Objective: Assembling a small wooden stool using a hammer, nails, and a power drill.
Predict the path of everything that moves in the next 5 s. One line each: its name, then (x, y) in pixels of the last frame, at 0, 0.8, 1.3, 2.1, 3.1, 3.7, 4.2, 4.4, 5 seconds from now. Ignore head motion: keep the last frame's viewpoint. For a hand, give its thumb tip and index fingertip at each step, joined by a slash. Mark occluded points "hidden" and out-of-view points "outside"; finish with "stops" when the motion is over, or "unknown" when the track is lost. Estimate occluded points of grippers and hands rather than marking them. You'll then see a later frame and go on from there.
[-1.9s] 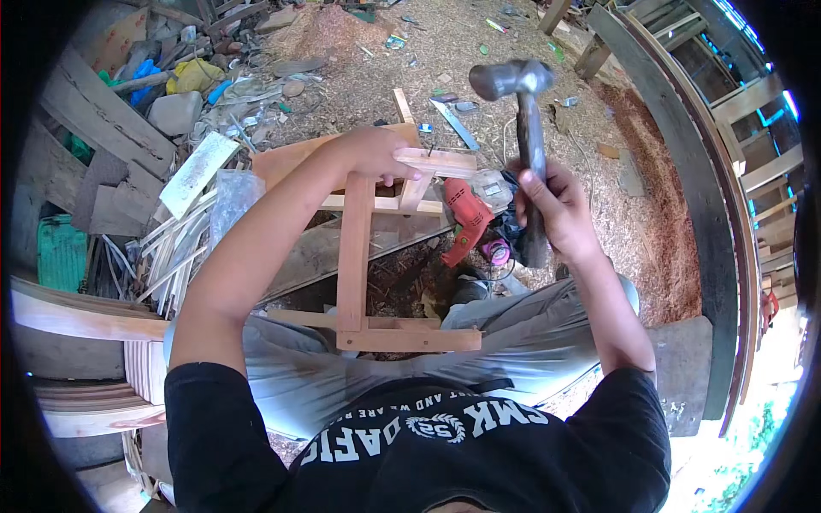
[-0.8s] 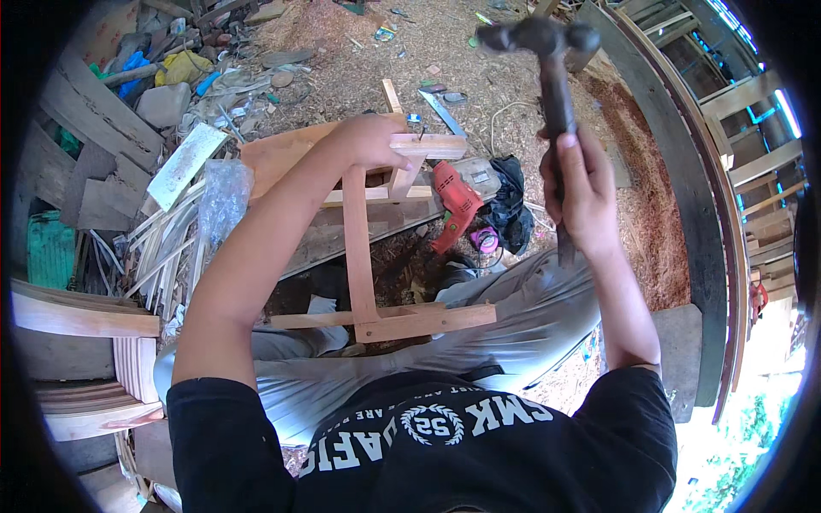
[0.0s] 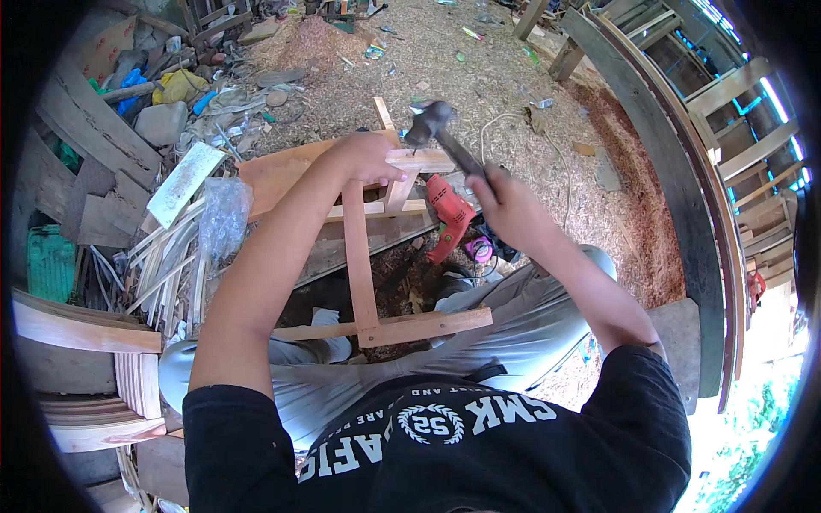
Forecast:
ball-peen hammer: (464, 159) (500, 129) (465, 163) (553, 94) (509, 146) (490, 159) (584, 94) (469, 185) (473, 178)
left hand: (401, 180)/(386, 174) (406, 182)/(386, 178) (403, 183)/(387, 180) (403, 189)/(391, 177) (404, 181)/(403, 162) (404, 181)/(403, 168) (400, 184)/(400, 168) (410, 182)/(406, 170) (408, 184)/(407, 172)
right hand: (481, 172)/(492, 179) (505, 147)/(505, 172) (471, 181)/(476, 195) (547, 110)/(539, 139) (490, 175)/(495, 184) (490, 179)/(497, 181) (565, 112)/(551, 135) (468, 202)/(484, 209) (474, 186)/(483, 200)

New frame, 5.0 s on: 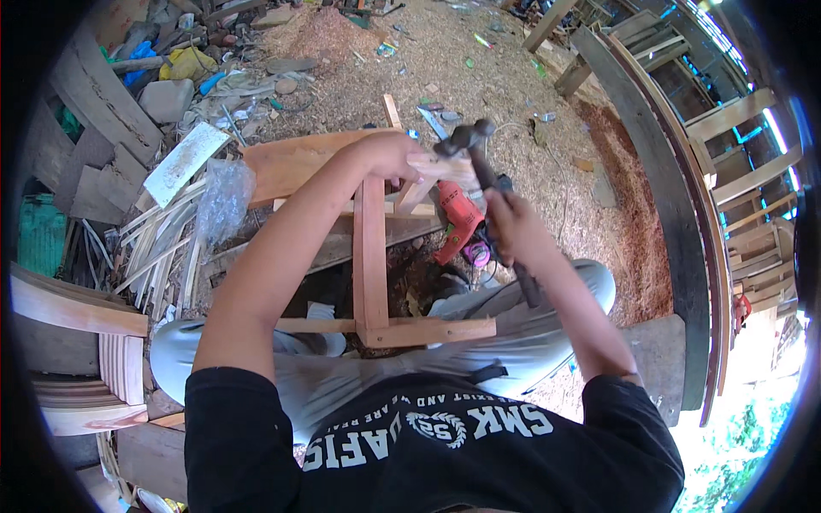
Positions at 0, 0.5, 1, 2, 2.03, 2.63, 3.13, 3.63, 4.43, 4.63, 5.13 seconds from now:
ball-peen hammer: (489, 182) (485, 193) (602, 112) (553, 124) (580, 113) (576, 110) (527, 152) (494, 180) (579, 115) (491, 194) (474, 197)
right hand: (489, 190)/(495, 204) (498, 194)/(499, 203) (577, 132)/(561, 155) (541, 147)/(533, 179) (568, 132)/(554, 164) (574, 131)/(556, 154) (532, 164)/(527, 189) (500, 188)/(502, 208) (553, 132)/(543, 153) (490, 199)/(498, 210) (479, 214)/(491, 221)

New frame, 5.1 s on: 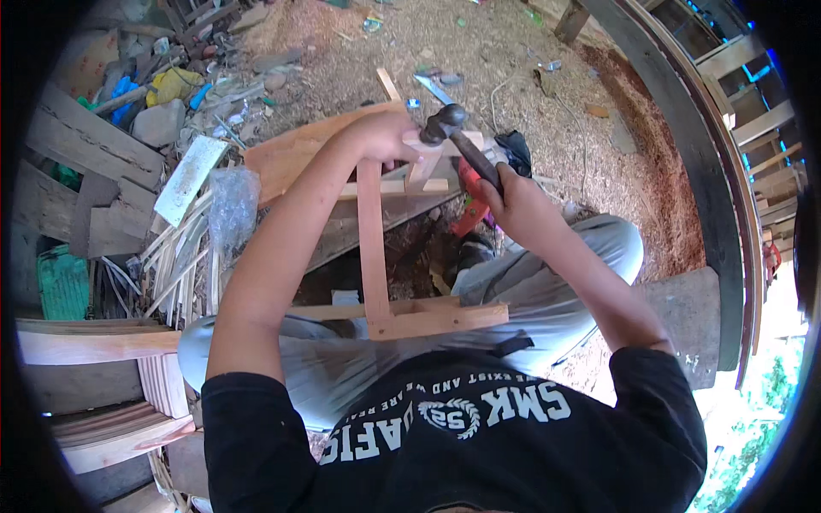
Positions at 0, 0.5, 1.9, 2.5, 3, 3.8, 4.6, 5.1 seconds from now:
ball-peen hammer: (478, 162) (482, 107) (488, 171) (420, 176) (426, 178) stops
wooden stool frame: (376, 237) (379, 234) (329, 207) (350, 227) (346, 221) (352, 214) (340, 208) (335, 208)
red power drill: (472, 190) (472, 190) (472, 190) (472, 190) (472, 190) (477, 175) (557, 78) (510, 83)
left hand: (422, 161)/(414, 149) (413, 120)/(405, 114) (360, 149)/(347, 149) (344, 192)/(351, 170) (328, 180)/(337, 153) (356, 175)/(371, 141) (375, 180)/(379, 148) (379, 181)/(382, 146)
right hand: (486, 180)/(501, 185) (456, 132)/(478, 131) (449, 153)/(451, 176) (403, 174)/(409, 184) (437, 195)/(447, 187) (467, 190)/(468, 186) (580, 107)/(572, 96) (540, 115)/(534, 101)

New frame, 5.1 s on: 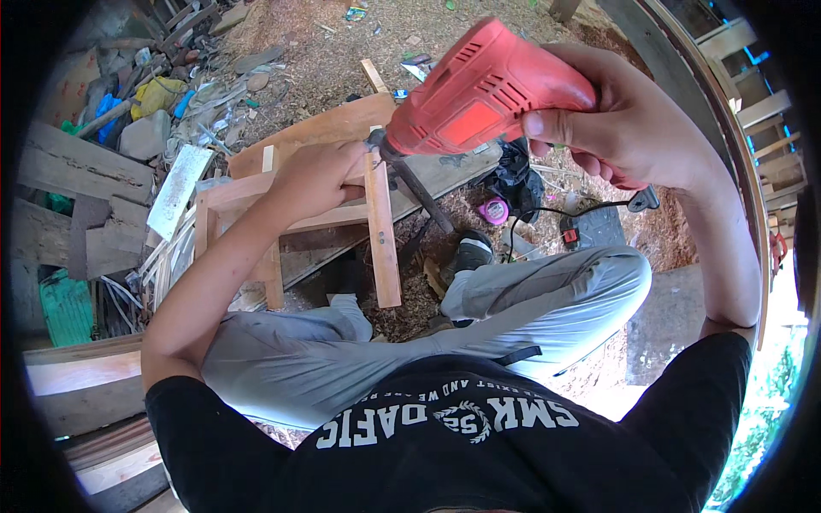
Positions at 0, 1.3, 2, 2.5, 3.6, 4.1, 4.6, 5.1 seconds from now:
red power drill: (485, 92) (472, 86) (462, 91) (447, 79) (454, 96) (453, 97) (445, 103) (431, 107)
left hand: (358, 192)/(359, 155) (369, 187)/(371, 166) (367, 188)/(371, 164) (368, 193)/(375, 170) (369, 197)/(369, 184) stops
right hand: (526, 130)/(521, 107) (505, 91)/(520, 54) (498, 96)/(514, 56) (487, 83)/(496, 55) (506, 116)/(496, 58) (507, 116)/(501, 66) (505, 127)/(495, 82) (493, 129)/(483, 84)

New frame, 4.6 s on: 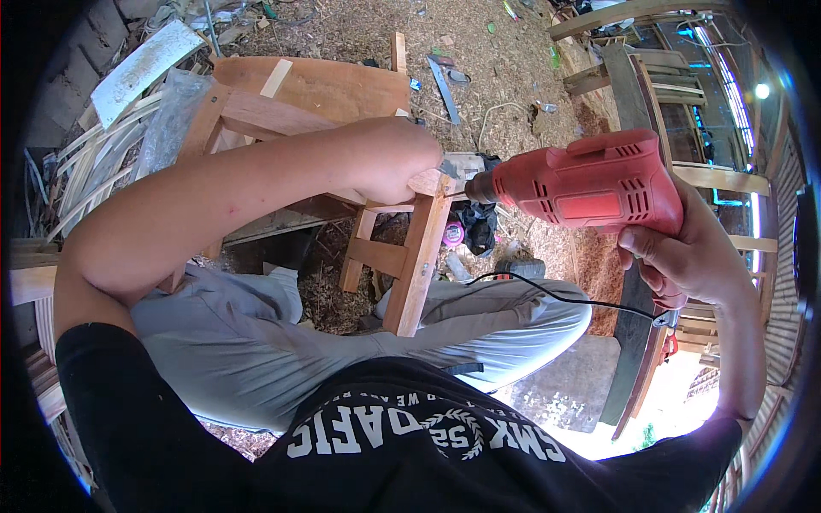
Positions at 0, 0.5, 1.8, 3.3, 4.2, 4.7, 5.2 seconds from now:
wooden stool frame: (327, 199) (327, 198) (318, 184) (310, 194) (310, 194) (310, 194) (307, 189)
red power drill: (588, 186) (587, 187) (628, 160) (444, 200) (432, 215) stops
small metal nail: hidden hidden hidden hidden hidden (523, 139) (450, 171)
left hand: (404, 191)/(405, 176) (408, 190)/(408, 174) (399, 183)/(434, 166) (523, 208)/(511, 199) (521, 200)/(503, 191) (440, 125)/(428, 122) (385, 209)/(405, 152)
right hand: (623, 236)/(617, 191) (621, 236)/(614, 190) (629, 188)/(612, 174) (449, 200)/(435, 209) (461, 197)/(459, 192) (525, 130)/(528, 125) (447, 178)/(451, 169)

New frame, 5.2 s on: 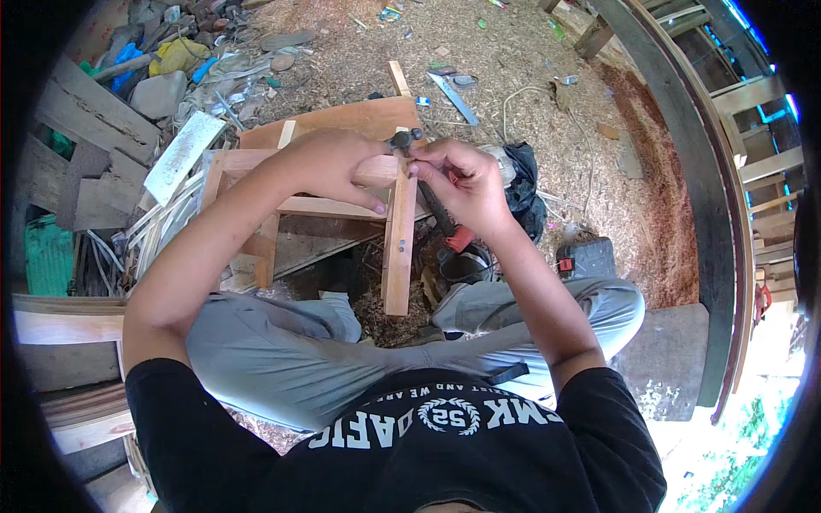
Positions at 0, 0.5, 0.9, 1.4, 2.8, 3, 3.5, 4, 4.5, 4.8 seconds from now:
ball-peen hammer: (430, 195) (430, 195) (430, 195) (426, 180) (662, 71) (490, 191) (554, 158) (627, 146) (692, 165) (511, 193)
wooden stool frame: (327, 215) (331, 216) (333, 217) (329, 208) (334, 212) (342, 209) stops
left hand: (378, 213)/(389, 161) (374, 207)/(387, 162) (379, 207)/(391, 165) (379, 195)/(369, 165) (363, 192)/(354, 174) (371, 192)/(364, 173) (368, 193)/(361, 170) (368, 191)/(361, 169) (367, 192)/(359, 171) (371, 188)/(364, 167)
right hand: (417, 170)/(418, 160) (420, 169)/(421, 162) (422, 177)/(424, 172) (422, 198)/(437, 189) (618, 164)/(598, 182) (533, 223)/(540, 225) (538, 224)/(548, 219) (568, 213)/(569, 210) (647, 197)/(623, 218) (529, 236)/(536, 240)

